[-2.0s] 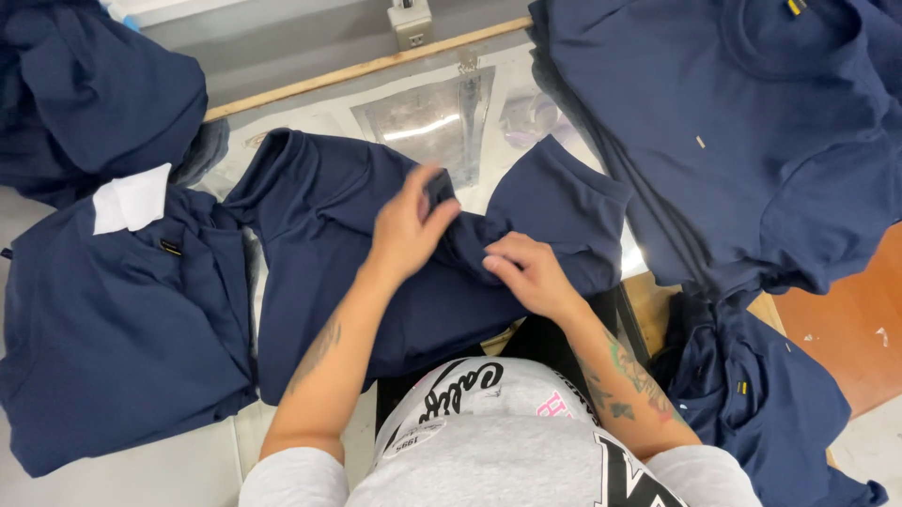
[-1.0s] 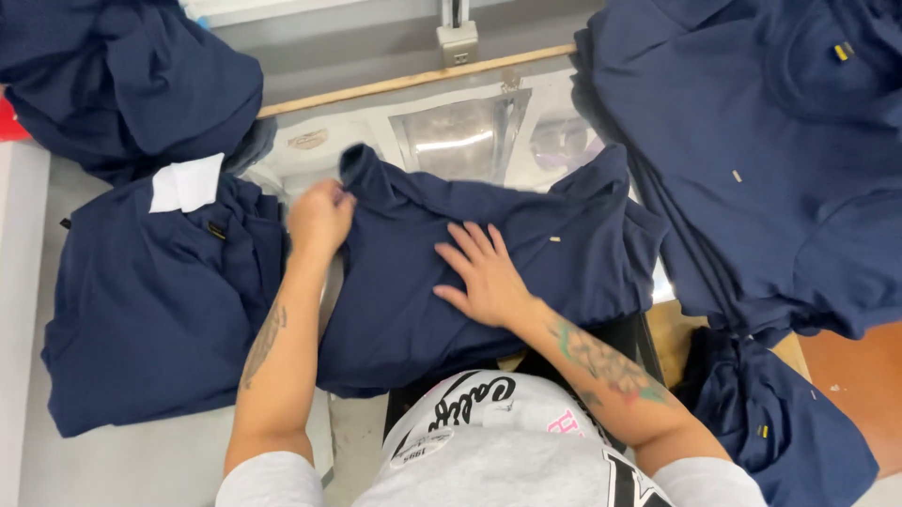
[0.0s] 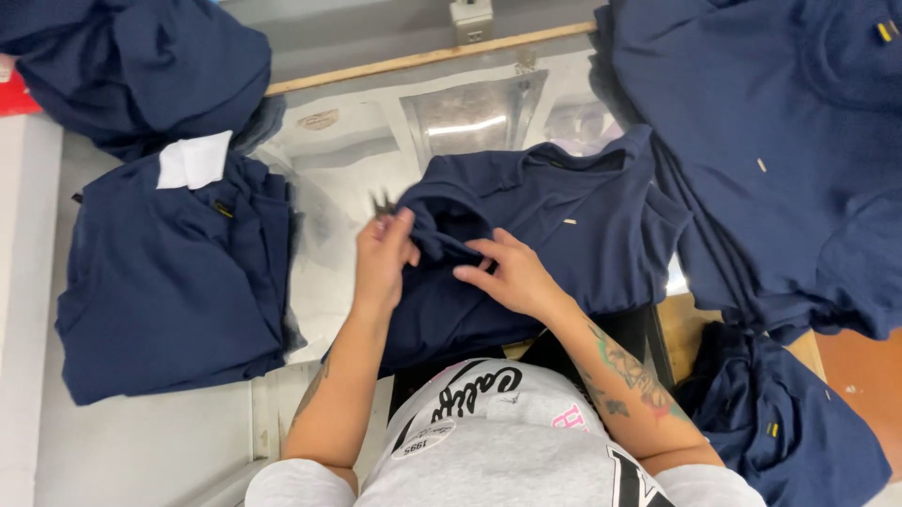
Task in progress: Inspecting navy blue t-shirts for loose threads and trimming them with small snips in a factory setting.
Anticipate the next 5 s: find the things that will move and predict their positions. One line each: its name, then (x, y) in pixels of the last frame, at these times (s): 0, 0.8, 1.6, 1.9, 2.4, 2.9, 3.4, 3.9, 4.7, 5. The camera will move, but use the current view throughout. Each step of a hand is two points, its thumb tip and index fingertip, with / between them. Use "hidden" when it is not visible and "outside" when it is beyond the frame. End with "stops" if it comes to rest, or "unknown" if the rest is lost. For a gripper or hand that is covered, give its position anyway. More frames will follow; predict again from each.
navy blue t-shirt: (514, 246) (507, 256) (517, 247) (520, 249) (526, 250) (526, 250) (527, 245) (532, 241) (534, 244) (476, 252)
small pink thread snips: (383, 211) (379, 231) hidden hidden hidden (411, 263) (425, 259) (439, 256) (445, 261) (223, 220)
left hand: (406, 213)/(400, 232) (381, 206)/(391, 205) (412, 236)/(387, 202) (438, 262)/(445, 237) (424, 260)/(441, 241) (428, 259)/(439, 242) (424, 258)/(446, 242) (463, 272)/(446, 223) (455, 268)/(455, 245) (263, 199)/(242, 199)
right hand: (463, 263)/(466, 245) (495, 240)/(492, 210) (481, 232)/(484, 228) (480, 232)/(484, 226) (479, 235)/(483, 227) (480, 234)/(482, 228) (481, 234)/(484, 233) (478, 237)/(488, 231) (477, 249)/(488, 220) (592, 195)/(605, 183)

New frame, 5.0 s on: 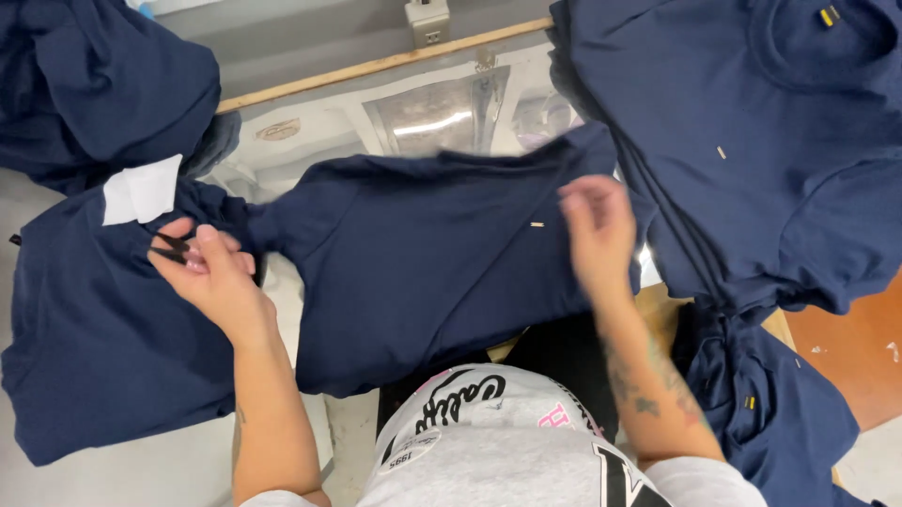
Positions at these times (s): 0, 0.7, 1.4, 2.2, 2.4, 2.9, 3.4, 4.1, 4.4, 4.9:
navy blue t-shirt: (451, 261) (475, 254) (477, 255) (484, 263) (482, 263) (487, 269) (488, 272) (487, 268) (482, 261) (479, 263)
small pink thread snips: (179, 251) (470, 138) (490, 153) (512, 170) (500, 170) (501, 176) (511, 190) (491, 180) (483, 176) (479, 165)
left hand: (221, 225)/(198, 227) (483, 146)/(493, 140) (531, 153)/(533, 148) (539, 176)/(523, 160) (528, 176)/(517, 168) (529, 180)/(527, 158) (535, 189)/(534, 163) (521, 179)/(519, 175) (501, 169)/(498, 166) (510, 178)/(499, 157)
right hand: (562, 197)/(574, 183) (568, 169)/(574, 151) (548, 176)/(547, 170) (554, 183)/(560, 181) (555, 184)/(570, 190) (556, 181)/(571, 167) (559, 179)/(578, 153) (545, 195)/(573, 149) (546, 195)/(575, 147) (545, 197)/(564, 160)

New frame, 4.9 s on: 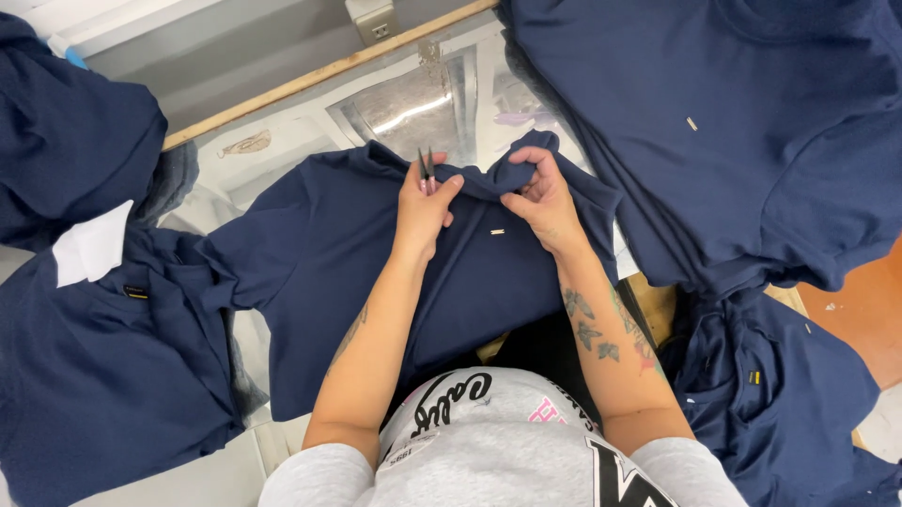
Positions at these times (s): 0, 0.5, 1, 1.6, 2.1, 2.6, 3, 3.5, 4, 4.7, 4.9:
navy blue t-shirt: (440, 275) (442, 283) (443, 282) (433, 275) (425, 280) (424, 288) (424, 289) (428, 286) (421, 302) (426, 287) (421, 289)
small pink thread snips: (427, 172) (440, 186) (434, 180) (304, 155) (362, 210) (356, 251) (348, 264) (355, 262) (373, 274) (355, 247) (340, 239)
left hand: (461, 181)/(448, 160) (474, 191)/(472, 162) (462, 180)/(468, 176) (326, 149)/(335, 131) (360, 202)/(366, 200) (348, 229)/(357, 242) (347, 234)/(348, 251) (367, 235)/(355, 236) (391, 248)/(373, 240) (393, 254)/(382, 248) (372, 239)/(373, 239)
right hand: (500, 198)/(515, 156) (499, 194)/(511, 174) (497, 192)/(493, 168) (488, 198)/(490, 182) (498, 198)/(503, 191) (500, 198)/(511, 199) (503, 197)/(513, 196) (490, 195)/(510, 162) (401, 259)/(404, 250) (512, 196)/(510, 187) (528, 180)/(528, 169)

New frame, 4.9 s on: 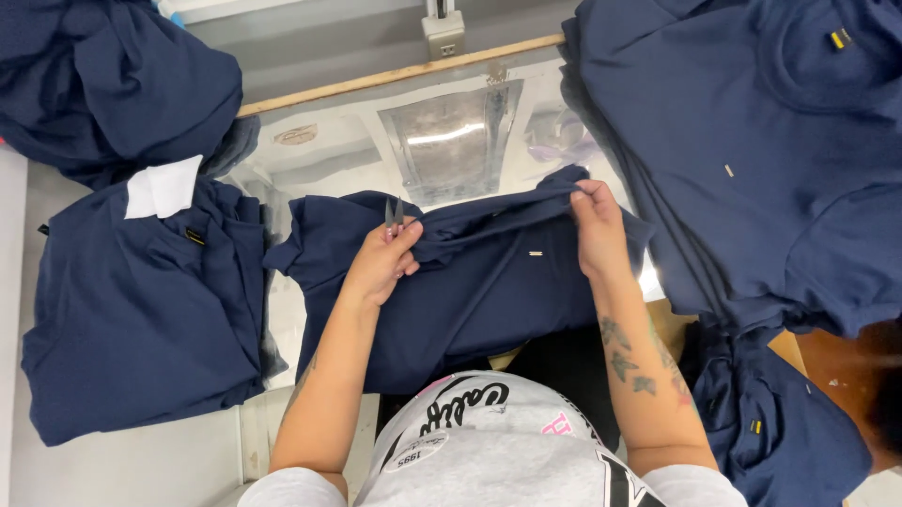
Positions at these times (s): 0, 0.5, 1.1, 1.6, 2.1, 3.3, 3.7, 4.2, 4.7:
small pink thread snips: (393, 221) (360, 213) (362, 209) (361, 209) (371, 216) (418, 234) (418, 236) (365, 217) (339, 215)
left hand: (422, 226)/(422, 227) (375, 194)/(364, 222) (376, 192)/(363, 225) (377, 190)/(374, 216) (404, 204)/(392, 232) (451, 240)/(452, 227) (448, 252)/(450, 231) (401, 218)/(401, 209) (372, 205)/(371, 198)
right hand: (574, 196)/(575, 187) (551, 219)/(551, 188) (549, 218)/(538, 193) (542, 234)/(532, 218) (541, 214)/(539, 203) (600, 172)/(595, 175) (596, 181)/(590, 181) (553, 213)/(564, 199) (535, 248)/(529, 237)

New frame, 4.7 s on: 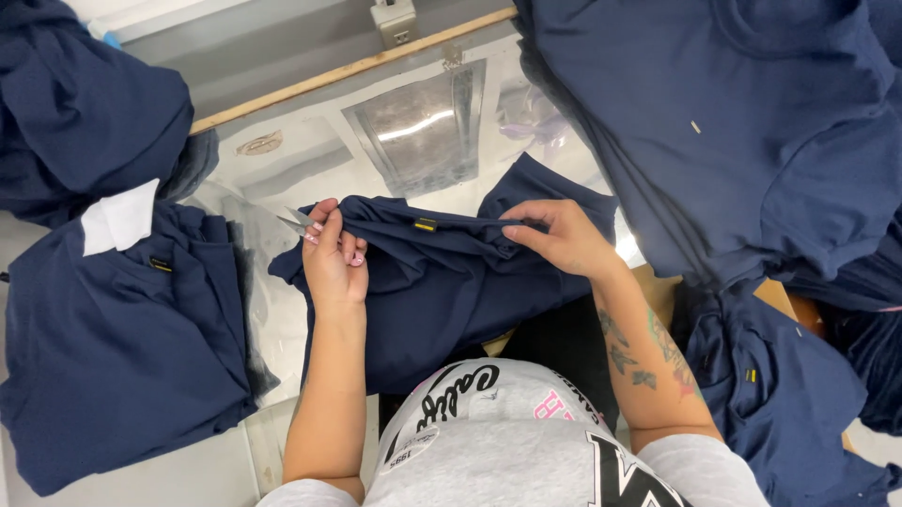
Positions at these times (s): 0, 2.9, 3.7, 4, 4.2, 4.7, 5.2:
navy blue t-shirt: (437, 282) (896, 47) (807, 97) stops
small pink thread snips: (304, 225) hidden (335, 146) (361, 145) (482, 140) (415, 113) hidden
navy blue t-shirt: (775, 387) (775, 387) (834, 496) outside outside outside (467, 181)
right hand: (504, 234)/(498, 224) outside (858, 316)/(863, 321) outside outside unknown

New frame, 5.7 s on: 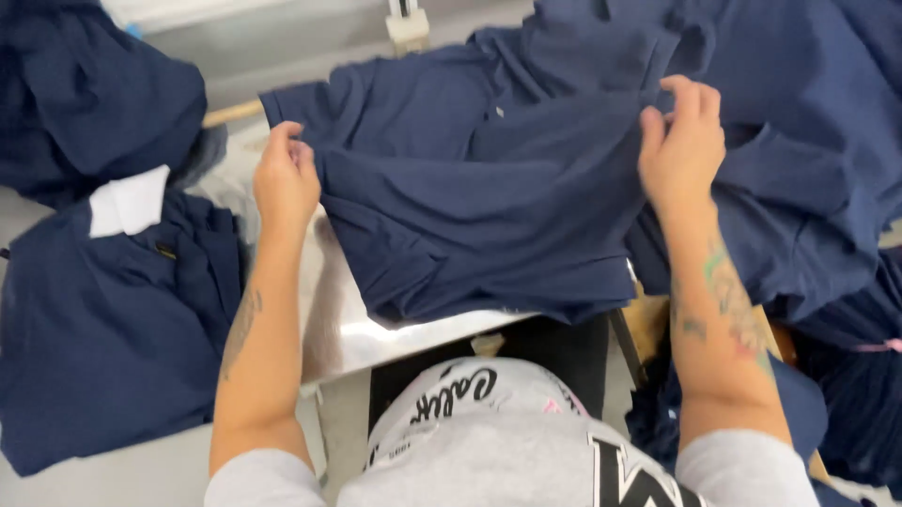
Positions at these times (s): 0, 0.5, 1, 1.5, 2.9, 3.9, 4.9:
small pink thread snips: hidden hidden hidden (287, 243) (262, 261) (549, 173) (441, 234)
navy blue t-shirt: (479, 183) (472, 170) (460, 189) (471, 202) (436, 231) (417, 223) (410, 231)
left hand: (312, 155)/(303, 137) (331, 185)/(329, 175) (329, 287)/(318, 255) (301, 247)/(288, 239) (294, 265)/(277, 239) (532, 176)/(546, 164) (451, 253)/(456, 219)
right hand: (641, 119)/(657, 102) (550, 250)/(546, 201) (609, 263)/(608, 233) (645, 208)/(671, 191) (602, 274)/(593, 267) (595, 185)/(613, 188) (512, 290)/(537, 254)

